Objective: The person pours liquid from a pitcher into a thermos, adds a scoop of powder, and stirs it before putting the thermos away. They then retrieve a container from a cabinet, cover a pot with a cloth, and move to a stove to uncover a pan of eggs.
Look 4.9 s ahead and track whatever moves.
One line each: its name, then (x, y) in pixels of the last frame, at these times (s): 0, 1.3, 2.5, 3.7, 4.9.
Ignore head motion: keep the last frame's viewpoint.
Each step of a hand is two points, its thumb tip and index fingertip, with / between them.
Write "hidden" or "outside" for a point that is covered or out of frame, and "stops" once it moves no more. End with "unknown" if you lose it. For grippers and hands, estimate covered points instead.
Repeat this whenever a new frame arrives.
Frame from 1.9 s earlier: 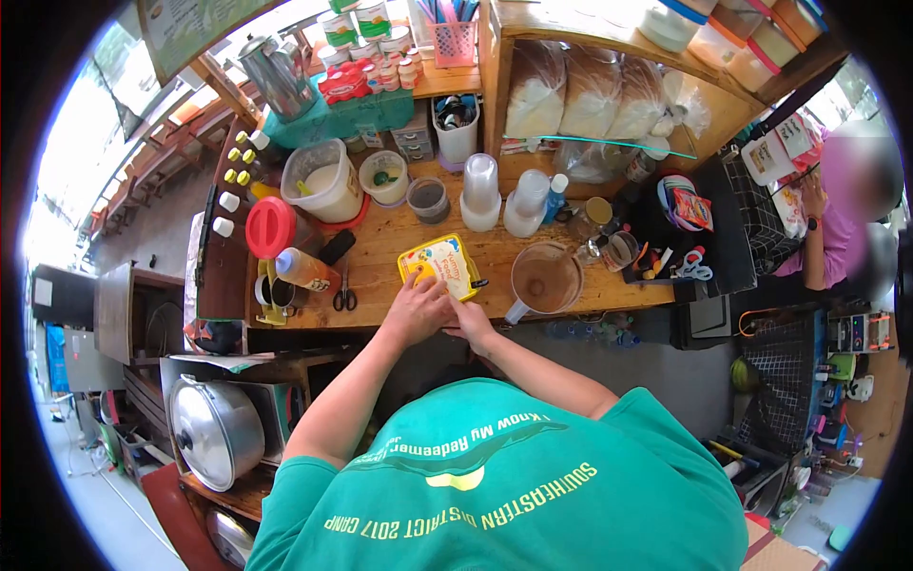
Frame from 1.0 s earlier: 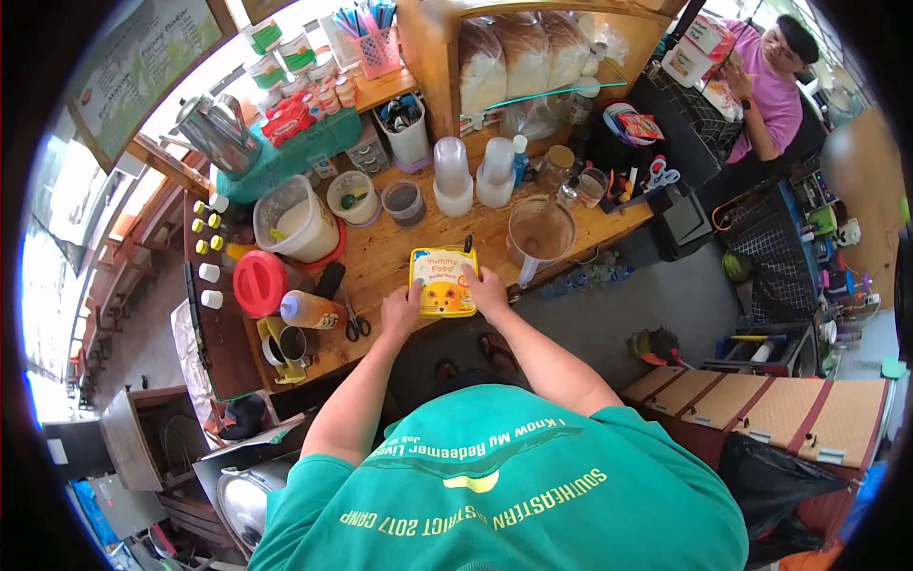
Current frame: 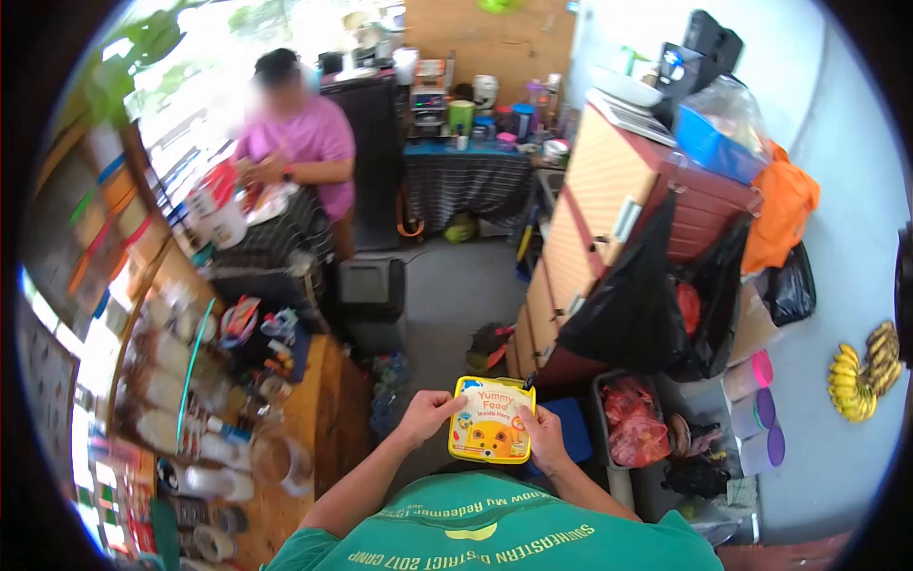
yellow lidded food container: (492, 420) (570, 203) (626, 188) hidden hidden
beige cabinet door with white label: (608, 177) (521, 144) (520, 136) (569, 172) (642, 235)
plain beige cabinet door: (568, 257) (568, 257) (552, 246) (578, 276) (578, 276)
left hand: (462, 397)/(460, 412) (465, 159)/(461, 164) (590, 214)/(598, 202) (551, 247)/(554, 221) (646, 488)/(649, 483)
right hand: (520, 407)/(513, 414) (599, 218)/(589, 228) (526, 286)/(521, 290) (557, 323)/(550, 332) outside

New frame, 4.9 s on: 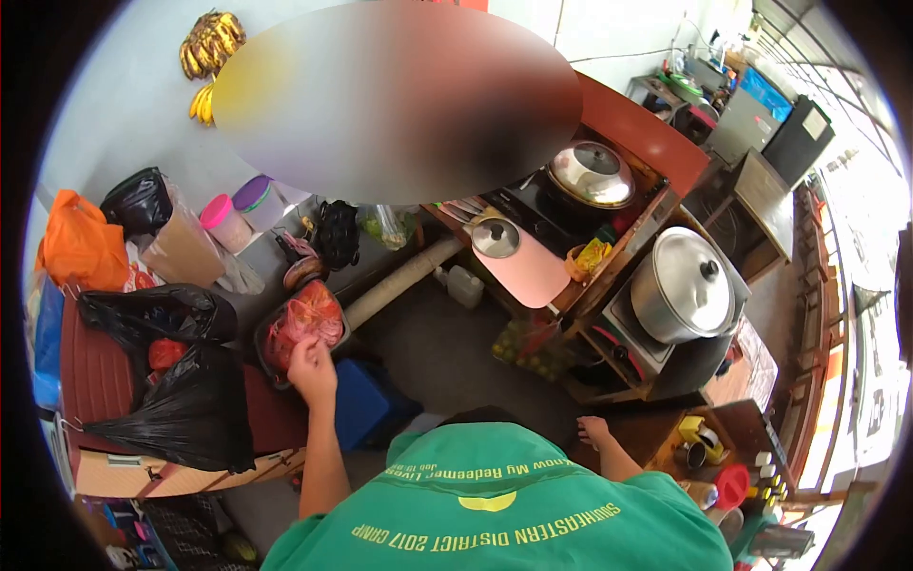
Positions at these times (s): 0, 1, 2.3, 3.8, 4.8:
green checked cloth: hidden (342, 144) (605, 108) (812, 256) (737, 266)
left hand: (320, 343)/(315, 340) (342, 166)/(340, 166) (558, 212)/(577, 189) (780, 164)/(782, 168) (700, 211)/(701, 203)
right hand: (578, 419)/(576, 422) (513, 333)/(514, 337) (583, 306)/(587, 305) (729, 360)/(732, 358) (721, 338)/(724, 333)

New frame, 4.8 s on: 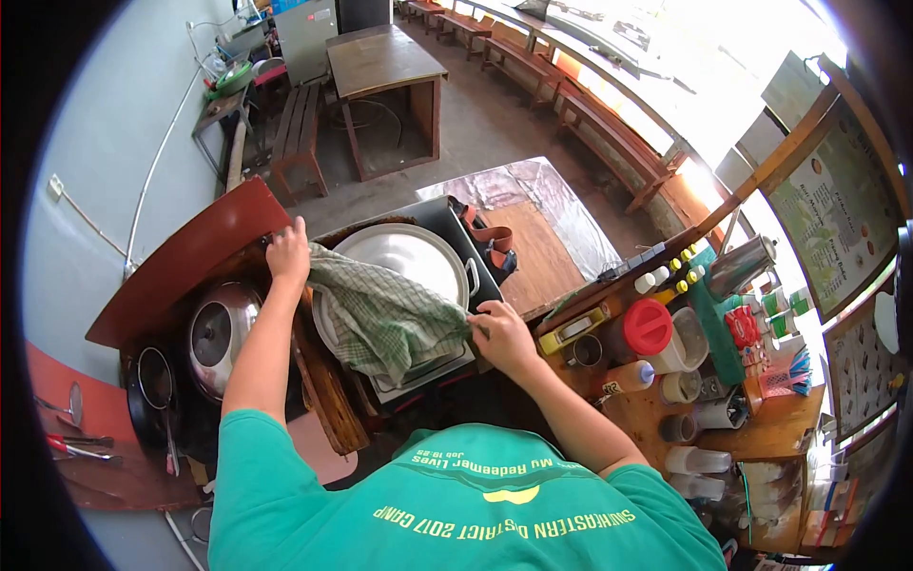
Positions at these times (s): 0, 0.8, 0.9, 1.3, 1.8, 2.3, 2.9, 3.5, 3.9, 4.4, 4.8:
green checked cloth: (388, 314) (385, 318) (385, 322) (385, 317) (387, 320) (392, 320) (390, 325) (388, 320) (434, 213) (572, 174) (586, 212)
large aluminium pot with lid: (395, 293) (395, 290) (396, 292) (397, 292) (396, 290) (396, 289) (395, 293) (393, 287) (436, 197) (564, 172) (580, 206)
left hand: (306, 238)/(297, 231) (335, 254)/(324, 268) (333, 255)/(323, 270) (331, 260)/(324, 277) (325, 262)/(315, 271) (324, 259)/(316, 267) (331, 266)/(316, 280) (309, 263)/(293, 282) (322, 162)/(310, 193) (494, 141)/(478, 164) (531, 192)/(520, 205)
right hand: (475, 328)/(471, 318) (463, 315)/(466, 338) (460, 313)/(466, 336) (467, 310)/(468, 328) (464, 311)/(475, 333) (476, 314)/(485, 329) (467, 310)/(466, 327) (484, 292)/(479, 315) (555, 179)/(541, 207) (637, 150)/(629, 162) (633, 183)/(629, 195)

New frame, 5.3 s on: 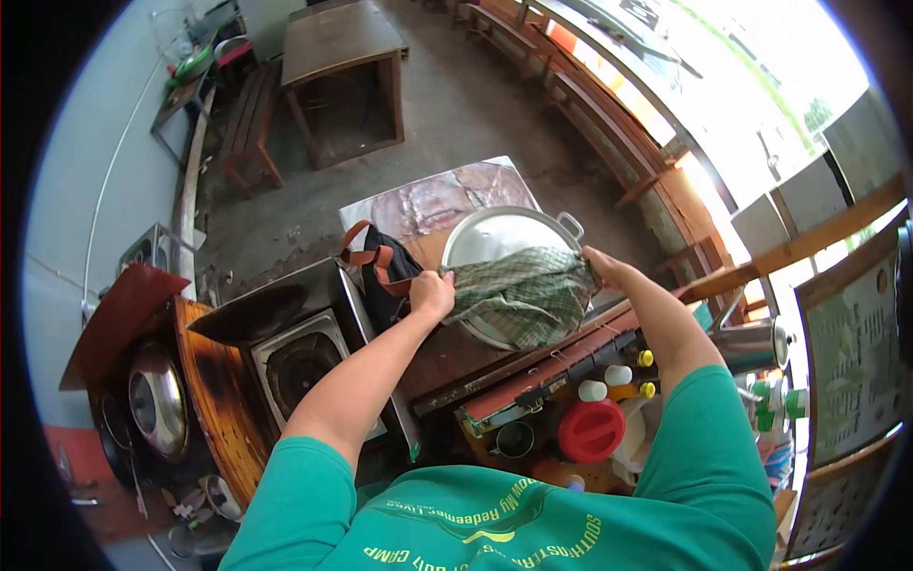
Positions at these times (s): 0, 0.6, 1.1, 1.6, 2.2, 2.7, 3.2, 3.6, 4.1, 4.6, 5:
green checked cloth: (519, 293) (521, 301) (574, 350) (209, 566) (213, 538) (198, 553) (181, 561) (182, 558) outside outside (193, 570)
domed steel wok lid: (157, 403) (157, 403) (157, 403) (157, 403) (161, 411) (121, 418) (116, 443) stops
left hand: (452, 273)/(437, 285) (451, 296)/(429, 288) (393, 318)/(405, 289) (160, 564)/(161, 561) (136, 418)/(129, 405) (98, 426)/(93, 412) (96, 442)/(91, 436) (101, 443)/(96, 439) (204, 494)/(202, 493) (216, 476)/(214, 477) (193, 550)/(193, 533)
right hand: (580, 252)/(573, 267) (583, 268)/(603, 261) (688, 403)/(722, 367) outside/(236, 547) (200, 528)/(204, 528) (206, 563)/(204, 561) outside outside outside outside outside

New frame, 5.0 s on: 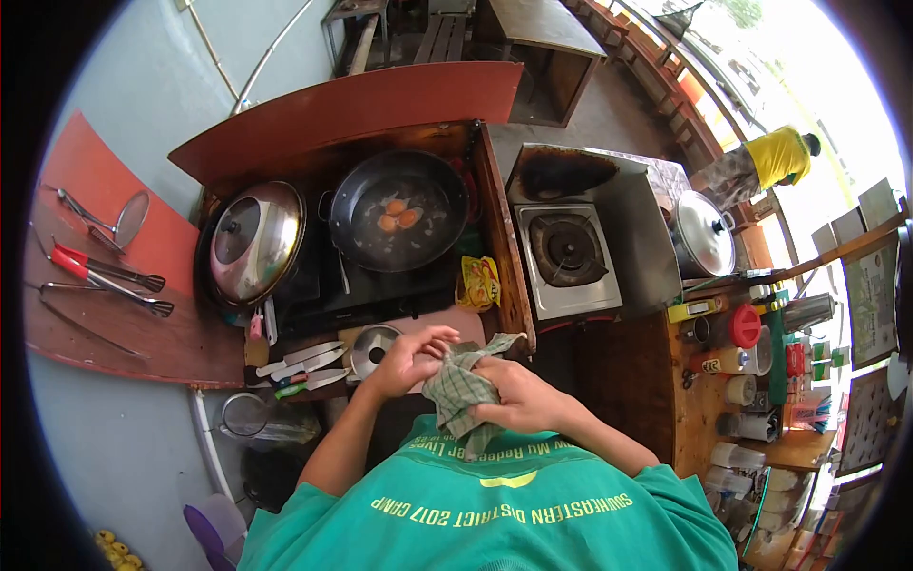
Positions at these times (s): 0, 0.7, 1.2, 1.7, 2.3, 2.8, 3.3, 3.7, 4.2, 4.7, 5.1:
green checked cloth: (465, 388) (481, 370) (455, 404) (449, 342) (424, 289) (426, 278) (419, 284) (417, 283) (420, 289) (439, 302) (515, 321)
black wok with eggs: (399, 211) (399, 211) (399, 211) (399, 211) (399, 211) (397, 211) (399, 212) (398, 210) (400, 220) (401, 228) (450, 239)
left hand: (445, 366)/(453, 339) (428, 388)/(424, 373) (433, 375)/(432, 356) (400, 366)/(401, 362) (391, 389)/(390, 383) (386, 381)/(385, 377) (379, 384)/(376, 378) (380, 390)/(376, 383) (372, 399)/(369, 396) (388, 411)/(385, 405) (406, 421)/(402, 414)
right hand: (476, 415)/(471, 394) (557, 365)/(548, 340) (468, 428)/(450, 405) (461, 319)/(453, 316) (441, 248)/(438, 264) (431, 245)/(450, 261) (435, 241)/(429, 254) (429, 247)/(424, 253) (437, 260)/(431, 258) (453, 262)/(451, 269) (524, 274)/(518, 281)

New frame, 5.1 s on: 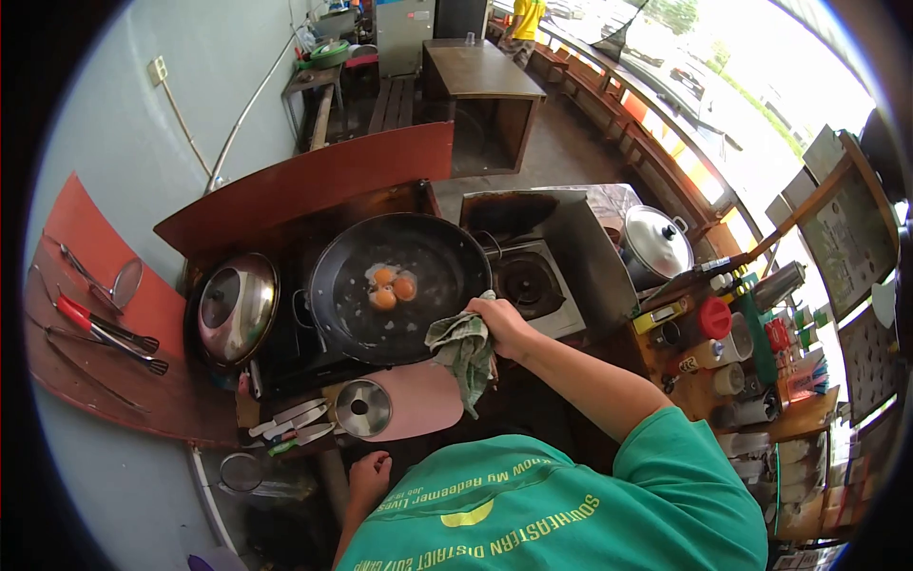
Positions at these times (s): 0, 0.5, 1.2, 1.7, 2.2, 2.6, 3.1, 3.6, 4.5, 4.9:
green checked cloth: (465, 350) (577, 328) (570, 324) (571, 324) (615, 359) (643, 389) (644, 393) (642, 393) (559, 419) (458, 483)
black wok with eggs: (401, 288) (528, 270) stops
left hand: (388, 460)/(385, 455) (446, 477)/(442, 471) (503, 505)/(491, 499) (511, 477)/(507, 475) (551, 362)/(540, 370) (561, 350)/(551, 361) (546, 349)/(555, 361) (548, 349)/(555, 362) (540, 441)/(537, 447) (415, 506)/(414, 506)
right hand: (466, 307)/(462, 314) (585, 293)/(581, 300) (577, 293)/(575, 298) (571, 292)/(567, 300) (618, 336)/(611, 340) (646, 372)/(639, 377) (649, 376)/(643, 380) (646, 376)/(639, 379) (584, 398)/(565, 394) (483, 444)/(461, 443)

